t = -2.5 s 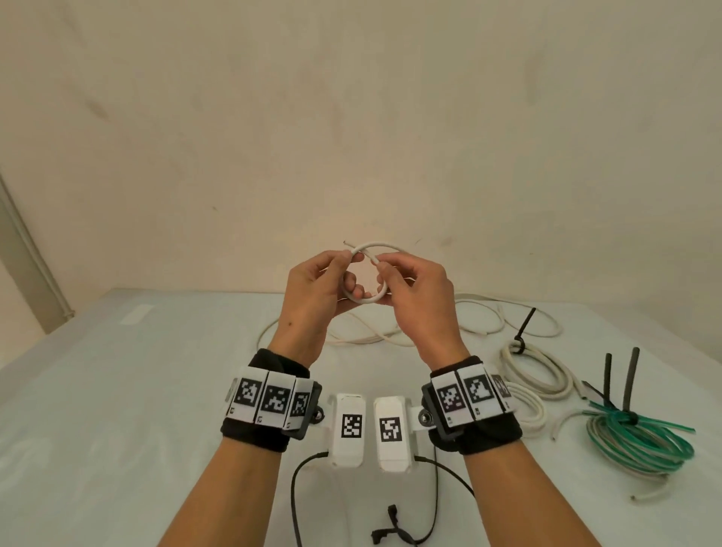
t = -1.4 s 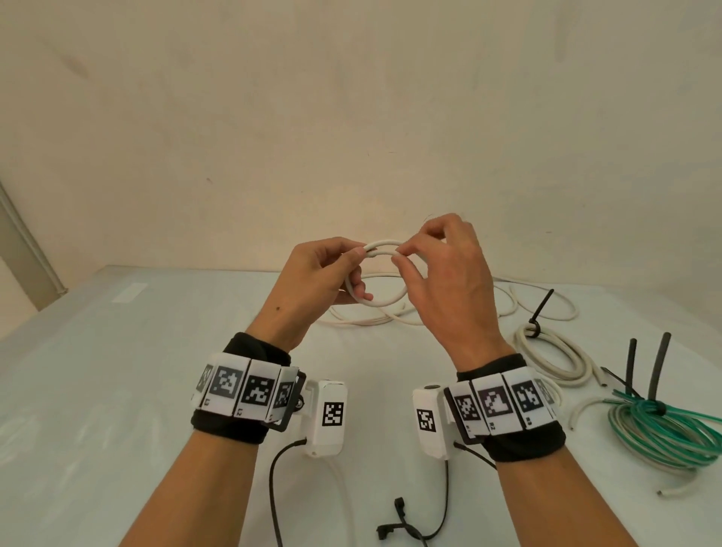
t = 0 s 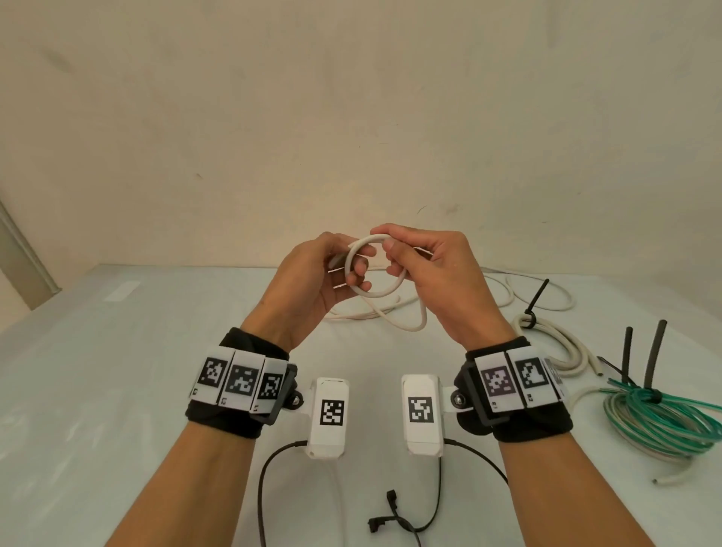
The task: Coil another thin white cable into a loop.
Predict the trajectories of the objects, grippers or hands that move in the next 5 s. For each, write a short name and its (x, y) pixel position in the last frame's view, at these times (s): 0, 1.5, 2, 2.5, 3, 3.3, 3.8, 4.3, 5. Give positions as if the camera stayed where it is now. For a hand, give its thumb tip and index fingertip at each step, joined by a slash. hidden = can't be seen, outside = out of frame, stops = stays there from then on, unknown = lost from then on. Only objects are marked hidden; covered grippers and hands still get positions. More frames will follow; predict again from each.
thin white cable: (376, 267) (398, 249) (380, 264) (382, 264) (386, 257) (372, 266) (379, 253) (368, 290) (367, 290)
left hand: (349, 247)/(375, 257) (374, 271)/(389, 304) (359, 250)/(373, 250) (339, 231)/(361, 230) (368, 262)/(390, 263) (337, 245)/(351, 240) (332, 259)/(345, 253) (336, 266)/(369, 258) (343, 258)/(361, 275)
right hand: (389, 243)/(375, 231) (423, 219)/(410, 238) (402, 231)/(394, 254) (408, 231)/(400, 253) (414, 223)/(405, 238) (396, 236)/(390, 253) (405, 226)/(395, 244) (377, 253)/(365, 284) (367, 256)/(364, 280)

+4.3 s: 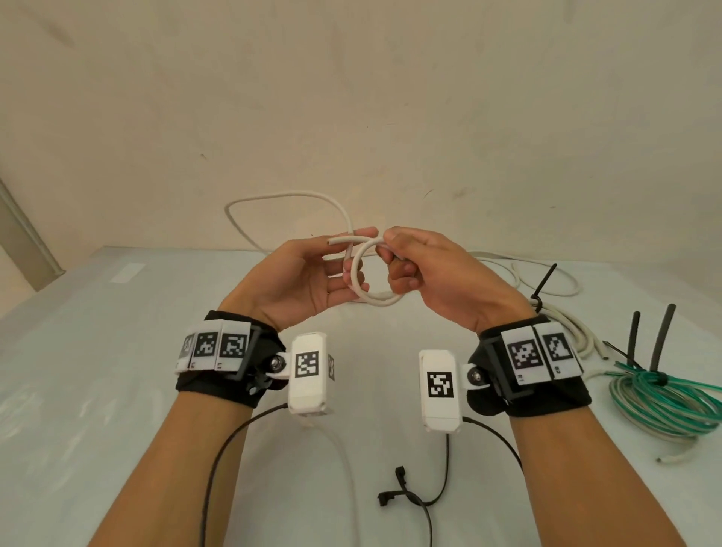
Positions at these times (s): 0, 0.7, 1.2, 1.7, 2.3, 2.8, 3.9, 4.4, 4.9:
thin white cable: (378, 271) (376, 272) (389, 276) (373, 273) (367, 265) (377, 226) (394, 234) (388, 226) (380, 242)
left hand: (346, 246)/(378, 239) (352, 239)/(370, 257) (371, 249)/(388, 262) (373, 250)/(379, 275) (388, 224)/(366, 265) (385, 182)/(377, 219) (394, 224)/(391, 254) (381, 222)/(333, 205) (372, 221)/(382, 201)
right hand: (387, 233)/(376, 263) (377, 237)/(373, 261) (385, 238)/(386, 263) (379, 231)/(357, 214) (364, 252)/(373, 236) (378, 213)/(396, 218) (413, 195)/(406, 222) (415, 187)/(408, 219) (401, 203)/(393, 231)

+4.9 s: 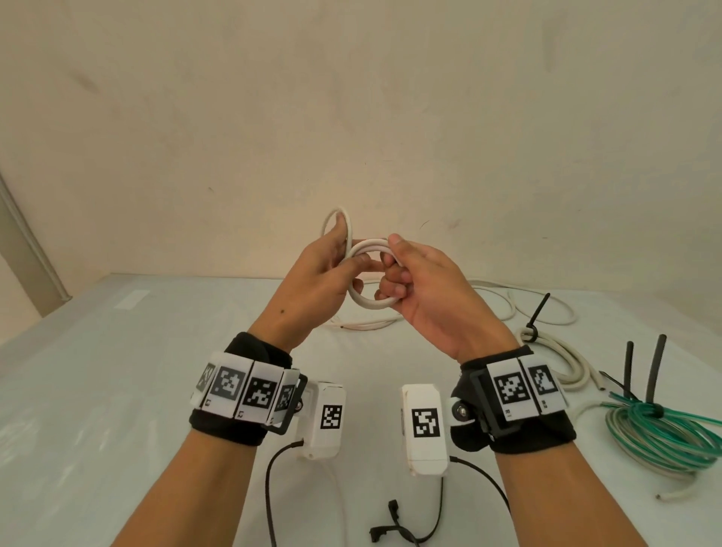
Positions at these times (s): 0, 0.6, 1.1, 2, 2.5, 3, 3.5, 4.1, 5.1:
thin white cable: (375, 273) (375, 269) (381, 277) (373, 261) (383, 269) (411, 263) (410, 255) (395, 275) (371, 299)
left hand: (367, 253)/(376, 234) (369, 224)/(387, 260) (368, 231)/(379, 270) (349, 209)/(367, 255) (382, 220)/(365, 262) (407, 254)/(393, 291) (364, 262)/(385, 262) (368, 267)/(391, 262) (354, 269)/(353, 289)
right hand: (394, 236)/(386, 262) (386, 235)/(373, 260) (394, 262)/(380, 222) (368, 246)/(362, 252) (395, 225)/(382, 254) (447, 205)/(432, 248) (459, 207)/(437, 247) (415, 218)/(421, 265) (367, 276)/(364, 267)

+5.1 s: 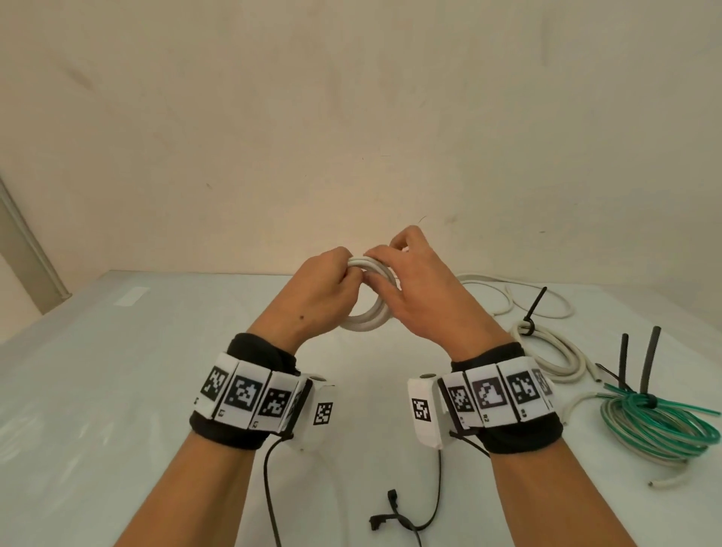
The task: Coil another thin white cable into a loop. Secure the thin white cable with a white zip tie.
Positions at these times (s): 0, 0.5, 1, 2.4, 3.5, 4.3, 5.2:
thin white cable: (369, 293) (366, 295) (379, 270) (401, 336) (383, 343) (383, 344) (388, 347)
white zip tie: (343, 496) (343, 496) (343, 496) hidden (349, 259) (365, 294) (409, 266)
left hand: (352, 265)/(351, 284) (352, 244)/(352, 260) (356, 197)/(356, 240) (332, 352)/(329, 349) (381, 303)/(390, 314) (381, 310)/(386, 311) (390, 305)/(404, 325)
right hand: (365, 271)/(362, 262) (364, 255)/(359, 277) (386, 223)/(379, 251) (409, 273)/(410, 318) (395, 276)/(376, 317) (388, 313)/(393, 309) (416, 293)/(404, 295)

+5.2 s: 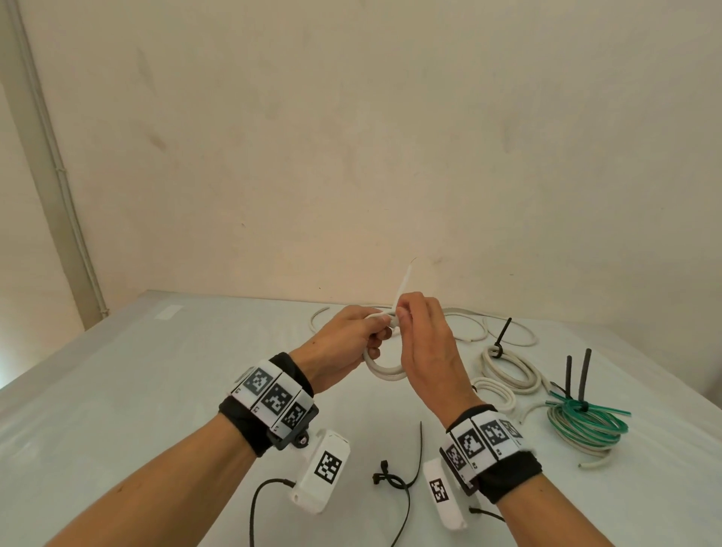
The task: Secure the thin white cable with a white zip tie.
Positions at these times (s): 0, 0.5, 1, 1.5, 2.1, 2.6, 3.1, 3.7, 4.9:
white zip tie: (402, 291) (405, 315) (397, 323) (384, 309) (367, 315) (367, 311) (394, 309) (405, 310) (397, 320)
left hand: (388, 319)/(398, 332) (391, 304)/(409, 325) (390, 311)/(404, 340) (380, 291)/(395, 298) (366, 292)/(373, 292) (368, 290)/(377, 290) (380, 300)/(395, 284) (386, 312)/(404, 304) (380, 314)/(397, 306)
right hand: (406, 310)/(398, 312) (414, 306)/(409, 314) (402, 311)/(401, 315) (395, 297)/(388, 304) (373, 309)/(371, 312) (366, 315)/(369, 304) (409, 293)/(415, 286) (411, 298)/(412, 293) (394, 307)/(400, 302)

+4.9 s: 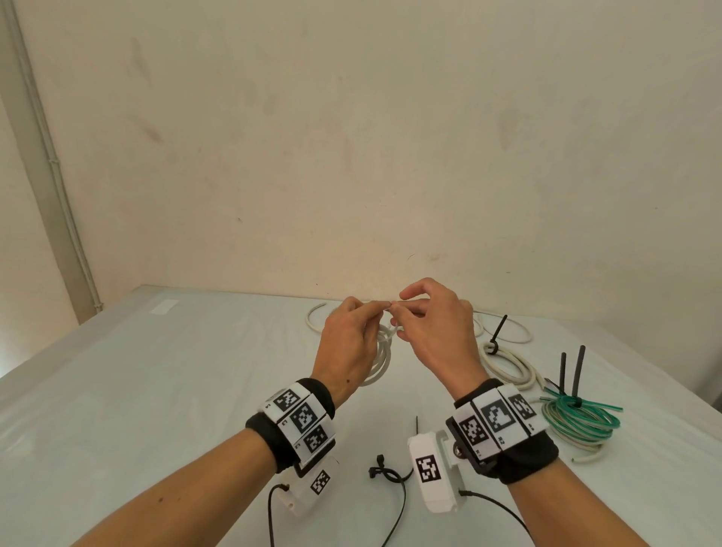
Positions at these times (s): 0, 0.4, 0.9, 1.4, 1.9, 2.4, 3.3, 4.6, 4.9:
thin white cable: (376, 354) (377, 334) (377, 330) (382, 315) (380, 321) (384, 329) (384, 329) (402, 343) (403, 344)
white zip tie: (394, 316) (393, 299) (397, 294) (399, 276) (398, 278) (401, 281) (385, 299) (396, 303) (402, 309)
left hand: (377, 310)/(394, 301) (381, 291)/(398, 283) (387, 282)/(402, 276) (389, 265)/(412, 255) (399, 256)/(403, 273) (389, 282)/(394, 297) (384, 281)/(393, 295) (398, 306)/(401, 298) (393, 317)/(410, 325)
right hand: (391, 303)/(397, 298) (393, 288)/(396, 286) (397, 283)/(402, 286) (406, 261)/(408, 265) (408, 262)/(405, 263) (428, 258)/(421, 256) (394, 285)/(386, 315) (404, 294)/(390, 304) (406, 294)/(399, 299)

